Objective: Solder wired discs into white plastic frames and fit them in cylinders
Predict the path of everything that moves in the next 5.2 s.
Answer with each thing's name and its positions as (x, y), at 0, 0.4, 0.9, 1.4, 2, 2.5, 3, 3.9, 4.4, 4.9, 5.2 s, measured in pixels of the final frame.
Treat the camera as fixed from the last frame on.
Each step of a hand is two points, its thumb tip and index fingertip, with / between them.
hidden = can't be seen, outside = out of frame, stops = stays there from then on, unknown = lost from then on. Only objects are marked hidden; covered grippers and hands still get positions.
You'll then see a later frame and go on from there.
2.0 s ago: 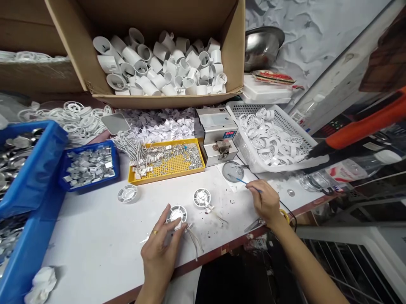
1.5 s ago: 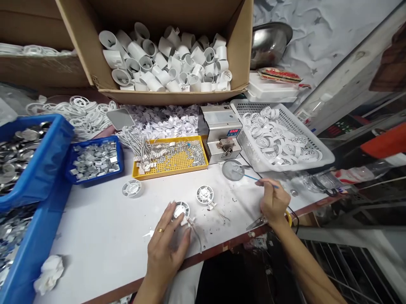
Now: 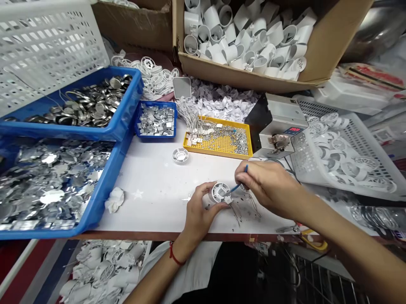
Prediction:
thin blue brush: (239, 184) (224, 174) (233, 185) (241, 177) (226, 174) (306, 191) (296, 173) (303, 205) (291, 216) (270, 181) (261, 175)
white plastic cylinder with spoked frame: (219, 193) (220, 195) (219, 194) (220, 194) (220, 194) (186, 182) (182, 181) stops
white plastic cylinder with spoked frame: hidden hidden hidden hidden hidden hidden (244, 185) (244, 191) (243, 192) stops
left hand: (226, 203)/(214, 184) (227, 203)/(215, 185) (225, 202)/(214, 185) (227, 195)/(218, 177) (219, 190)/(215, 176) (191, 177)/(186, 163) (247, 189)/(247, 172) (244, 201)/(248, 198) (242, 203)/(249, 200) (238, 203)/(249, 200) (236, 204)/(247, 199)
right hand: (237, 174)/(243, 187) (216, 161)/(227, 171) (238, 182)/(235, 193) (254, 192)/(248, 184) (238, 187)/(231, 180) (319, 200)/(301, 192) (297, 169)/(288, 174) (326, 211)/(306, 207) (301, 224)/(287, 220) (268, 170)/(272, 185) (255, 161)/(266, 176)

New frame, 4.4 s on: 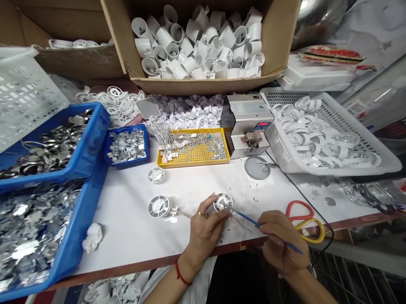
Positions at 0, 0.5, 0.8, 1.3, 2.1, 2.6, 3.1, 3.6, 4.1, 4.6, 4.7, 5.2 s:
thin blue brush: (261, 226) (233, 194) (224, 188) (240, 204) (229, 179) (288, 172) (281, 160) (264, 155) (270, 216) (262, 215) (261, 212) (267, 215)
left hand: (223, 215)/(229, 211) (220, 216)/(230, 210) (220, 216)/(229, 210) (223, 215)/(229, 210) (225, 195)/(218, 188) (225, 207)/(215, 184) (225, 206)/(217, 187) (225, 207)/(217, 188) (227, 210)/(216, 189) stops
right hand: (271, 235)/(259, 232) (228, 182)/(237, 197) (215, 175)/(229, 189) (246, 199)/(242, 207) (245, 187)/(235, 184) (298, 170)/(287, 174) (281, 156)/(277, 167) (271, 149)/(267, 159) (286, 224)/(270, 221) (273, 222)/(259, 224) (270, 217)/(259, 221) (279, 222)/(265, 223)

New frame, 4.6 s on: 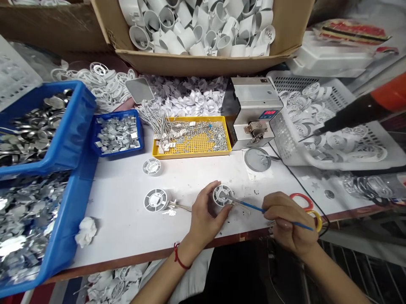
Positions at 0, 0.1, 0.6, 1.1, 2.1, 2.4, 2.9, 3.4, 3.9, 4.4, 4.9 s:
thin blue brush: (268, 212) (268, 210) (273, 212) (278, 217) (214, 223) (204, 242) (193, 231) (180, 224) (197, 228) (211, 223) (203, 231)
white plastic cylinder with spoked frame: (156, 200) (156, 200) (156, 200) (156, 200) (183, 208) stops
left hand: (229, 205)/(218, 183) (229, 205)/(218, 183) (229, 205)/(218, 183) (229, 204)/(218, 183) (191, 213)/(172, 195) stops
right hand: (280, 221)/(264, 221) (278, 215)/(264, 219) (285, 220)/(270, 220) (293, 227)/(276, 222) (230, 227)/(217, 227) (217, 248)/(204, 250) (206, 233)/(198, 243) (188, 222)/(195, 232) (209, 226)/(206, 238) (227, 222)/(216, 221) (212, 226)/(205, 236)

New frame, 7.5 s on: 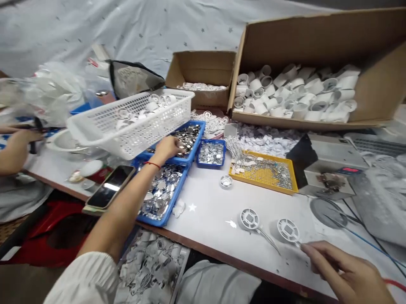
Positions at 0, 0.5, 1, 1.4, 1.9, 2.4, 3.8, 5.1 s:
white plastic cylinder with spoked frame: (287, 231) (287, 231) (287, 231) (287, 231) hidden hidden (284, 221) (273, 228)
round metal disc: hidden (250, 230) (253, 211) (251, 213) (253, 218) (250, 217) (250, 217) hidden
round metal disc: hidden hidden hidden hidden hidden hidden (287, 220) (274, 225)
left hand: (185, 145)/(179, 147) (258, 233)/(250, 219) (244, 223)/(244, 200) (248, 222)/(252, 208) (251, 228)/(250, 208) (179, 152)/(179, 152) (284, 230)/(285, 207) (284, 249)/(271, 214)

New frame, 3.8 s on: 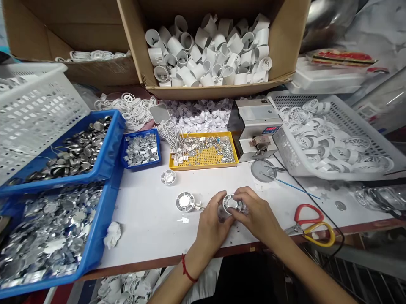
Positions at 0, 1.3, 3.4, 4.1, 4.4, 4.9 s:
white plastic cylinder with spoked frame: (185, 202) hidden hidden (193, 220) stops
white plastic cylinder with spoked frame: (230, 205) (223, 212) (192, 212) (211, 209) (214, 210) (214, 210)
round metal disc: (185, 200) hidden hidden (193, 218) (193, 221) (193, 221)
round metal disc: (232, 203) (223, 208) (192, 212) (210, 207) (213, 210) (213, 210)
left hand: (231, 214)/(227, 193) (233, 233)/(219, 203) (182, 241)/(175, 209) (206, 228)/(197, 208) (108, 193)/(105, 186) (55, 146)/(57, 145)
right hand: (233, 206)/(233, 202) (222, 217)/(230, 217) (212, 230)/(213, 209) (205, 222)/(205, 199) (211, 221)/(215, 196) (218, 213)/(221, 201)

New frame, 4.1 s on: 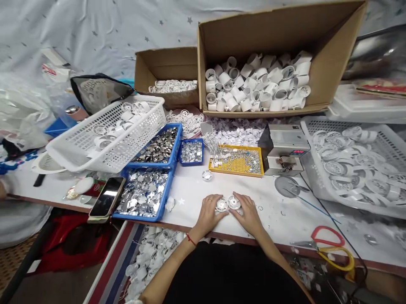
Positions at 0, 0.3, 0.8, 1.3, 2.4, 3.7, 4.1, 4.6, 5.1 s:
round metal disc: (221, 204) (221, 207) (221, 207) (221, 207) (221, 207) (225, 204) (224, 202) (230, 211) hidden
metal disc with white wire: hidden hidden hidden (159, 156) (216, 174) (248, 189) (253, 188) (236, 187) (225, 199)
left hand: (232, 213)/(227, 197) (182, 173)/(180, 168) (156, 142)/(155, 141) (154, 146)/(159, 143) (203, 201)/(205, 192) (224, 206)/(225, 193) (225, 206)/(222, 191) (227, 218)/(233, 196) (221, 207)/(221, 194)
right hand: (231, 208)/(233, 193) (236, 208)/(241, 192) (242, 204)/(244, 198) (166, 165)/(165, 156) (213, 174)/(214, 177) (244, 188)/(247, 191) (247, 187)/(252, 189) (235, 191)/(232, 188) (222, 201)/(222, 195)

